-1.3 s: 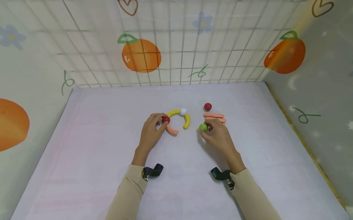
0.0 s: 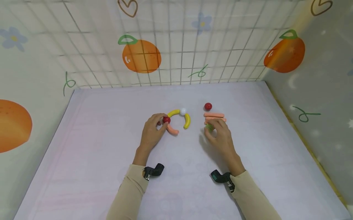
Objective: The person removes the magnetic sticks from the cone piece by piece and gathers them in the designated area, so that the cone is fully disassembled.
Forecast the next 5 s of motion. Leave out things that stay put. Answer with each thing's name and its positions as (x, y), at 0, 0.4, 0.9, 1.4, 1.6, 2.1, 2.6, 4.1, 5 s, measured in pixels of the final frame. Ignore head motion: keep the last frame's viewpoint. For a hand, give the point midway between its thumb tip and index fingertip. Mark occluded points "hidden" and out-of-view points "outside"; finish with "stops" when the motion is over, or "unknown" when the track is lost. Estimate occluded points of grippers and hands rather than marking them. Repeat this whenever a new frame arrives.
green ball: (211, 127) (210, 127) (210, 127) (210, 127) (210, 127) (210, 127) (210, 127) (215, 109) (214, 117)
curved pink stick: (172, 131) (177, 129) (176, 130) (180, 133) (183, 135) (196, 139) (209, 139) (214, 120) (216, 126)
right hand: (204, 126) (184, 131) (180, 131) (184, 135) (188, 138) (201, 141) (215, 139) (214, 111) (212, 117)

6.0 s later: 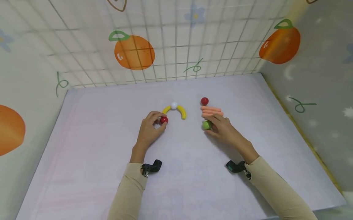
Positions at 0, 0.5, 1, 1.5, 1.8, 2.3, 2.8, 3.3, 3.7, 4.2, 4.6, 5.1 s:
green ball: (206, 125) (206, 124) (215, 99) (213, 101) stops
curved pink stick: hidden hidden (220, 128) (220, 128) (220, 129) (217, 128) (213, 122) stops
red ball: (164, 120) (164, 121) (164, 121) (164, 120) (164, 120) (164, 121) (164, 121) (165, 121) (174, 123) (175, 122) (175, 122) (190, 114)
curved yellow stick: (167, 109) (167, 109) (167, 109) (167, 109) (167, 109) (167, 109) (167, 109) (167, 109) (164, 123) stops
white ball: (174, 106) (174, 106) (174, 106) (174, 106) (174, 106) (174, 106) (174, 106) (174, 106) (158, 112) stops
curved yellow stick: (183, 111) (183, 111) (183, 111) (183, 111) (183, 111) (183, 111) (183, 111) (183, 111) (166, 107) stops
right hand: (204, 126) (206, 124) (214, 100) (216, 106) (216, 125) (216, 129) (212, 122) (200, 132) (192, 133) (176, 122) (174, 123) (188, 115)

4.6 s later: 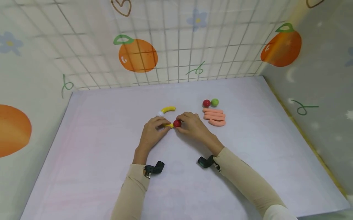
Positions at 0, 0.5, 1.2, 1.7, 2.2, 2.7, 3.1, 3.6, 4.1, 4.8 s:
red ball: (177, 123) (192, 115) (226, 97) (223, 100) (224, 101) stops
curved yellow stick: (168, 125) (167, 125) (168, 125) (168, 125) (167, 125) (173, 126) (171, 125) (184, 126) (209, 127) (215, 129)
left hand: (170, 126) (169, 126) (170, 127) (170, 126) (159, 114) (164, 119) stops
right hand: (176, 124) (191, 116) (224, 97) (221, 101) (213, 106) (178, 125) (173, 127) (186, 128) (210, 129) (216, 130)

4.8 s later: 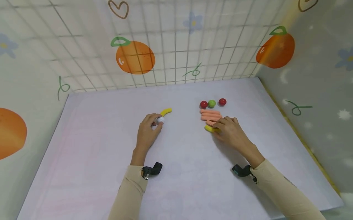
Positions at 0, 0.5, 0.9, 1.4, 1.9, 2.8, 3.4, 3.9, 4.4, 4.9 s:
white ball: (161, 120) (162, 121) (177, 132) (184, 133) (188, 132) (228, 98) (231, 102) stops
curved yellow stick: (166, 111) (166, 112) (169, 130) (175, 132) (174, 130) stops
left hand: (161, 120) (162, 120) (165, 123) (172, 129) stops
right hand: (213, 131) (213, 130) (194, 130) (183, 134) (189, 132) (227, 98) (229, 102) (215, 105) (178, 129) (173, 131)

